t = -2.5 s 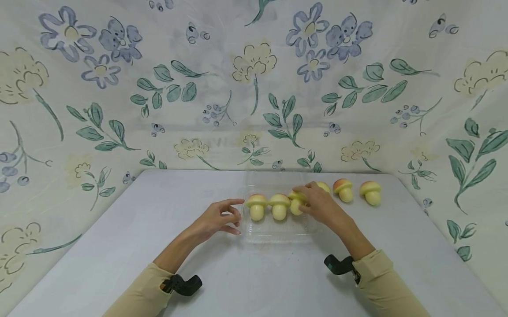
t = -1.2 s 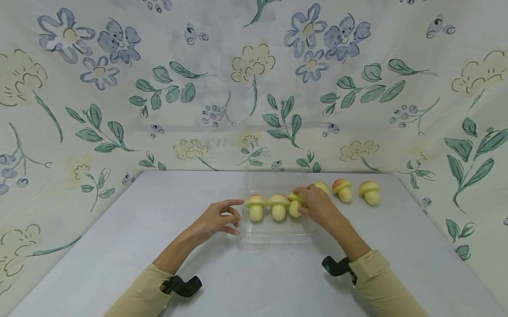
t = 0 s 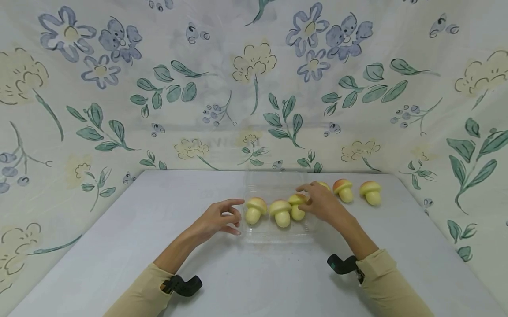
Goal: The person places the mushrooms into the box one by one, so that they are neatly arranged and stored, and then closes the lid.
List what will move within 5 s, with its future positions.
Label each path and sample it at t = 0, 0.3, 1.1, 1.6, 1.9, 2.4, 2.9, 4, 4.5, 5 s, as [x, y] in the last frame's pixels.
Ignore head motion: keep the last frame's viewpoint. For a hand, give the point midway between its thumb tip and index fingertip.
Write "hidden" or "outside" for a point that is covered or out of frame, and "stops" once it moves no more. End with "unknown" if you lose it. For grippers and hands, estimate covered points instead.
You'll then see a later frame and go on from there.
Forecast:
right hand: [285, 199] [296, 191] [317, 188] [335, 183] [342, 181] [349, 185] [352, 188] [357, 191] [356, 191] [353, 186]

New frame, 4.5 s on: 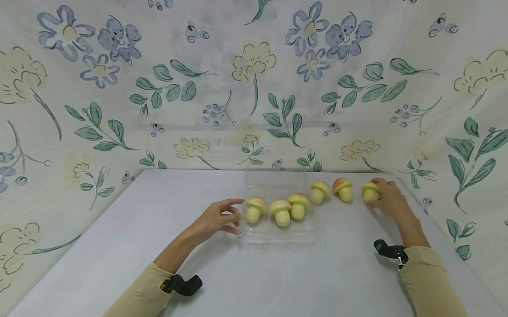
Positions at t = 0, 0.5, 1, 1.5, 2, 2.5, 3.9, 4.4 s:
yellow toy mushroom with red-tinged cap: [371, 192] [368, 187] [366, 182] [360, 180] [349, 177] [339, 178] [298, 195] [273, 205]
right hand: [355, 190] [353, 186] [351, 182] [344, 178] [334, 177] [323, 178] [283, 195] [259, 205]

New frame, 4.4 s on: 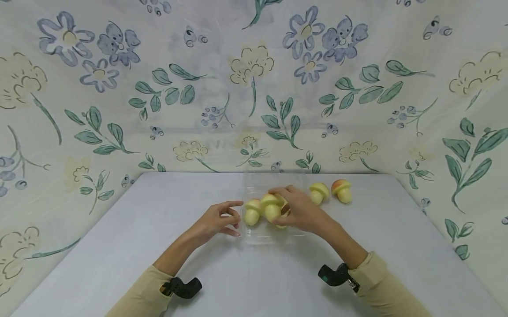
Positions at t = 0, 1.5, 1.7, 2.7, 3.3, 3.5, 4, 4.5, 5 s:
yellow toy mushroom with red-tinged cap: [271, 207] [254, 223] [254, 224] stops
right hand: [258, 207] [243, 217] [244, 218] [254, 213] [282, 197] [288, 194] [305, 187] [319, 185] [325, 186]

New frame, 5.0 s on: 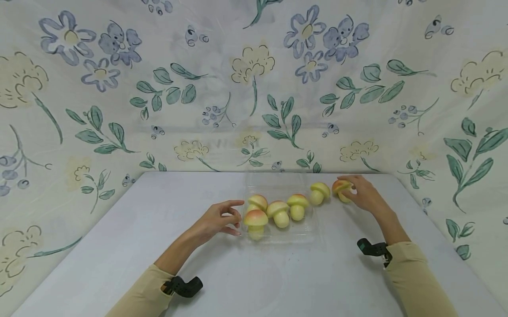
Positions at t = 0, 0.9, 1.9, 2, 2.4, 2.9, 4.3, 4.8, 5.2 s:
yellow toy mushroom with red-tinged cap: [343, 190] [346, 192] [346, 191] [346, 191] [345, 187] [339, 182] [307, 192] [294, 206] [286, 216]
right hand: [326, 185] [333, 189] [331, 189] [331, 188] [330, 185] [323, 182] [292, 192] [280, 205] [274, 214]

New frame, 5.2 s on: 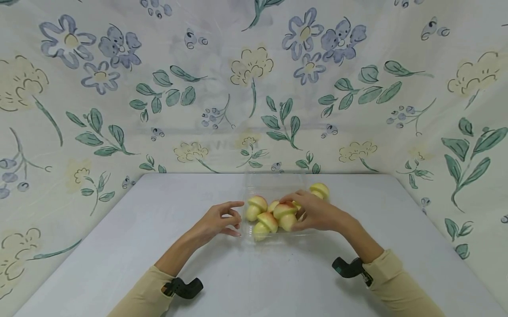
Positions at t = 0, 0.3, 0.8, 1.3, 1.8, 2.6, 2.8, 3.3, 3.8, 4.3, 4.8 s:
yellow toy mushroom with red-tinged cap: [286, 217] [283, 218] [282, 218] [280, 220] [279, 223] stops
right hand: [273, 215] [270, 217] [268, 217] [268, 217] [268, 219] [270, 220] [273, 218] [277, 209] [287, 197] [297, 191] [302, 189]

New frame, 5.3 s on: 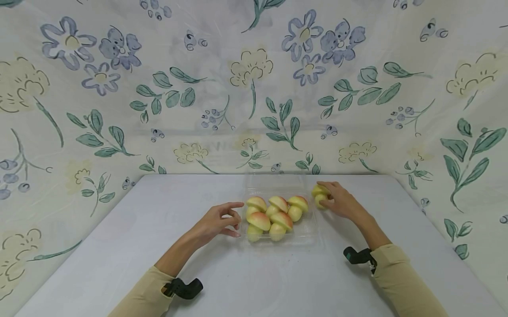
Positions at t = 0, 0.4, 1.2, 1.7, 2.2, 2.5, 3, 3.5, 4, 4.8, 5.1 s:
yellow toy mushroom with red-tinged cap: [321, 196] [324, 198] [326, 198] [325, 196] [324, 191] [321, 190] [309, 202] [303, 213] [300, 220] [300, 225] [300, 226]
right hand: [305, 191] [308, 196] [311, 196] [310, 194] [309, 190] [305, 190] [295, 201] [288, 211] [286, 214] [287, 219] [288, 219]

